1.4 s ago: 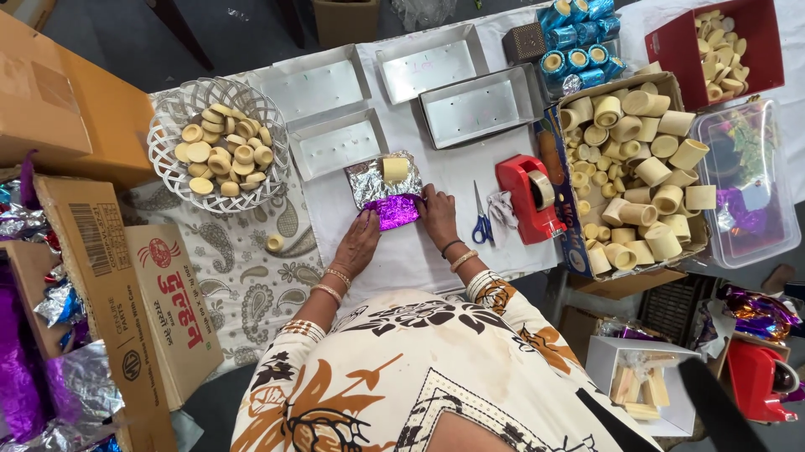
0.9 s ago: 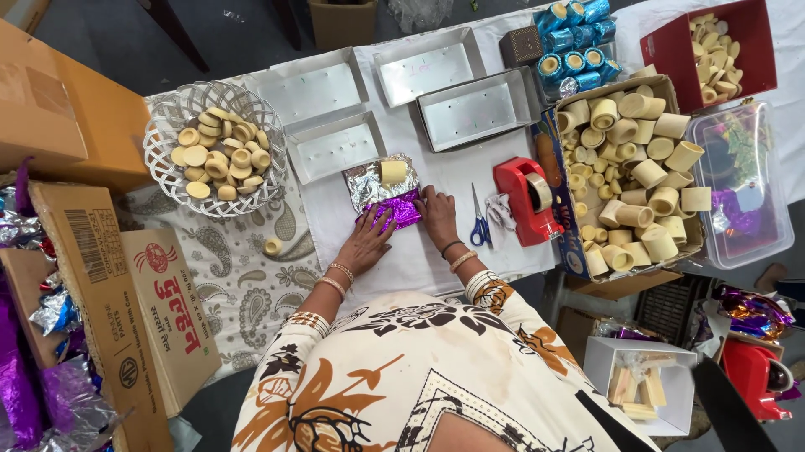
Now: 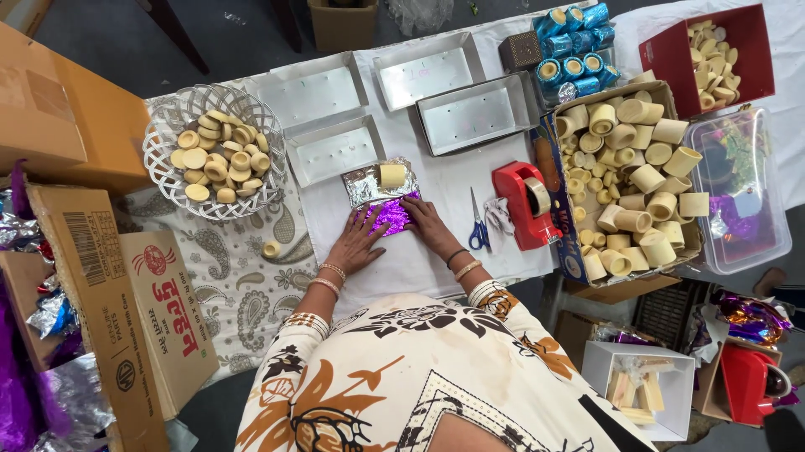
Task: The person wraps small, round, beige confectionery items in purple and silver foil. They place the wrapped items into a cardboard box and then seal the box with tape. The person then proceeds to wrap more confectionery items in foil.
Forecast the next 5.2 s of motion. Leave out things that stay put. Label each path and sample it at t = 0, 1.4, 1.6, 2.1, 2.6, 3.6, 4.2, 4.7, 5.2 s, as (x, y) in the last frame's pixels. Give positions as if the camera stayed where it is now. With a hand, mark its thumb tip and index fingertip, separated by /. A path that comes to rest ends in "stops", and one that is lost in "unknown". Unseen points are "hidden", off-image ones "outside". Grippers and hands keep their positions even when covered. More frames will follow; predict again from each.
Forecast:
beige hollow cylinder: (392, 176) (391, 209) (388, 207) (386, 204) (384, 200) stops
left hand: (385, 249)/(391, 221) (375, 241)/(383, 223) (376, 244)/(382, 222) (383, 235)/(380, 228) (379, 228)/(379, 226) (376, 203)/(376, 200) (382, 204)/(379, 198) (384, 213)/(389, 204) (380, 211)/(382, 208)
right hand: (404, 225)/(401, 200) (396, 223)/(388, 203) (397, 218)/(385, 199) (393, 216)/(384, 194) (391, 211)/(387, 193) (395, 201)/(388, 191) stops

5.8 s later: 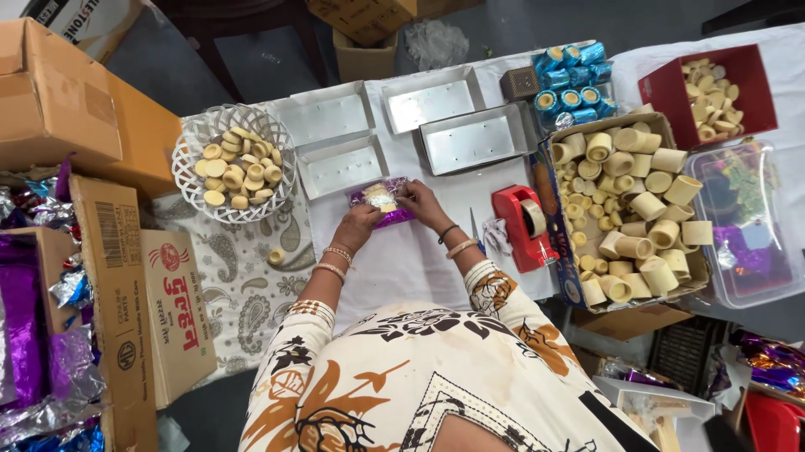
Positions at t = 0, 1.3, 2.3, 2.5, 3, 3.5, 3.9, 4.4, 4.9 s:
beige hollow cylinder: (379, 198) (385, 204) stops
strip of clear tape: hidden hidden hidden hidden hidden (546, 246) (553, 264) (552, 264) (485, 262)
right hand: (396, 200)/(401, 198) (448, 225)/(449, 222) (554, 271)/(568, 267) (572, 256)/(568, 254) (549, 253)/(553, 252) (554, 256)/(553, 251) (558, 262)/(565, 261) (555, 262)/(563, 264) (480, 262)/(490, 261)

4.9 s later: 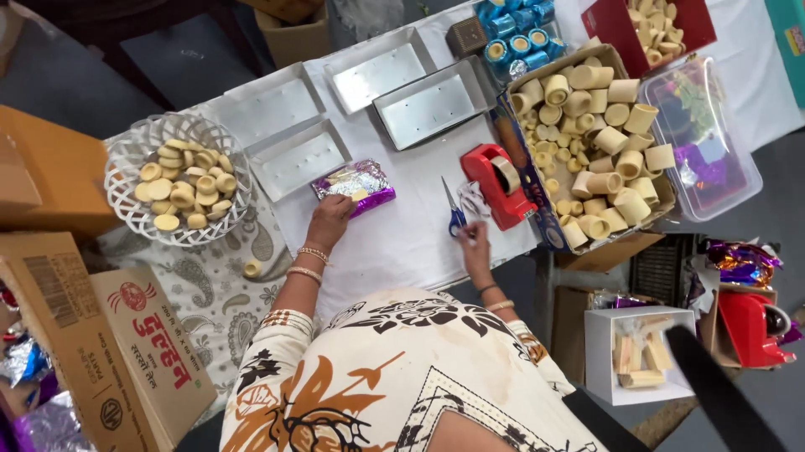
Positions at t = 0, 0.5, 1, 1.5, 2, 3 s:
purple and silver foil sheet: (355, 188) (347, 191) (342, 193) (344, 193) (351, 191) (359, 205)
strip of clear tape: (463, 231) (360, 187) (360, 186) hidden hidden hidden
left hand: (355, 206)/(350, 207) (351, 209)/(349, 206) (351, 210)/(350, 206) (349, 210)/(353, 204) (351, 211)/(353, 205) (358, 191)/(354, 187)
right hand: (458, 232)/(467, 229) (359, 201)/(365, 185) (361, 197)/(358, 177) (361, 189)/(361, 186) (365, 216)/(357, 202) (365, 209)/(357, 202)

